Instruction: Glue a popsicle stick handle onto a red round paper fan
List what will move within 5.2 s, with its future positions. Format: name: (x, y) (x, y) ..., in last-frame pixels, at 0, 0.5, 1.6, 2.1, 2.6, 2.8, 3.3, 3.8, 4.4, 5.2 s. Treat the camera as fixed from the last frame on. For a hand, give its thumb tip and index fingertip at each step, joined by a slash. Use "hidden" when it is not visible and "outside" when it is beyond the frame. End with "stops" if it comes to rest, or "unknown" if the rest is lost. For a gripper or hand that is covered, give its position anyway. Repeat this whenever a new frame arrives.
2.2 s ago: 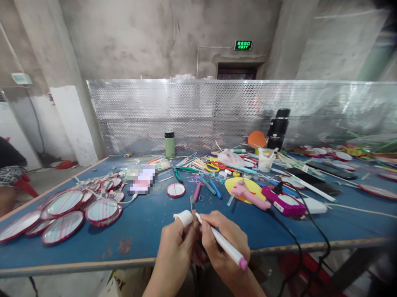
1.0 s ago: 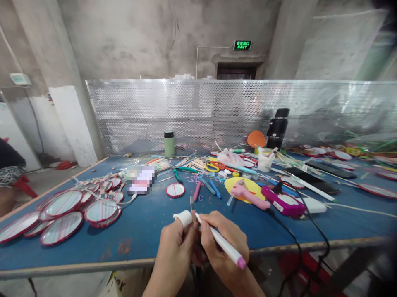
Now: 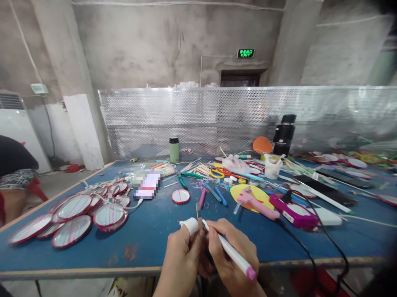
white marker with pink end: (228, 247) (231, 252) stops

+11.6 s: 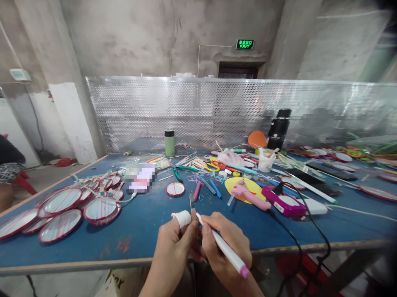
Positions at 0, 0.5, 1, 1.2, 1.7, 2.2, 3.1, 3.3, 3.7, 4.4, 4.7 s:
white marker with pink end: (222, 245) (221, 244) (226, 236) (225, 237) (223, 237) (223, 240) (223, 234) (224, 234) (228, 233) (223, 218) (220, 223)
wooden popsicle stick: (194, 217) (193, 217) (189, 215) (188, 214) (188, 213) (188, 214) (190, 211) (190, 211) (190, 212) (192, 207) (190, 212)
left hand: (205, 218)/(203, 232) (204, 217)/(201, 232) (197, 215)/(199, 222) (196, 213)/(198, 220) (198, 210)/(199, 217) (197, 210)/(196, 214) (199, 206)/(197, 219) (198, 208)/(196, 219) (199, 208)/(198, 215) (202, 203)/(200, 215) (200, 206)/(200, 218)
right hand: (208, 223)/(202, 221) (206, 223)/(199, 222) (213, 218)/(205, 218) (211, 218)/(203, 218) (210, 219)/(202, 219) (209, 222)/(201, 220) (211, 219)/(202, 220) (209, 219)/(200, 220) (212, 218)/(205, 219) (210, 206)/(205, 207) (206, 210)/(201, 211)

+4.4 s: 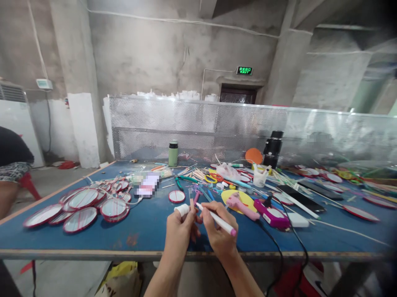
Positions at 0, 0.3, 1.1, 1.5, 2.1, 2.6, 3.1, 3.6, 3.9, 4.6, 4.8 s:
wooden popsicle stick: (192, 210) (190, 214) (193, 218) stops
right hand: (206, 209)/(202, 209) (203, 212)/(199, 212) (200, 212)/(195, 214) stops

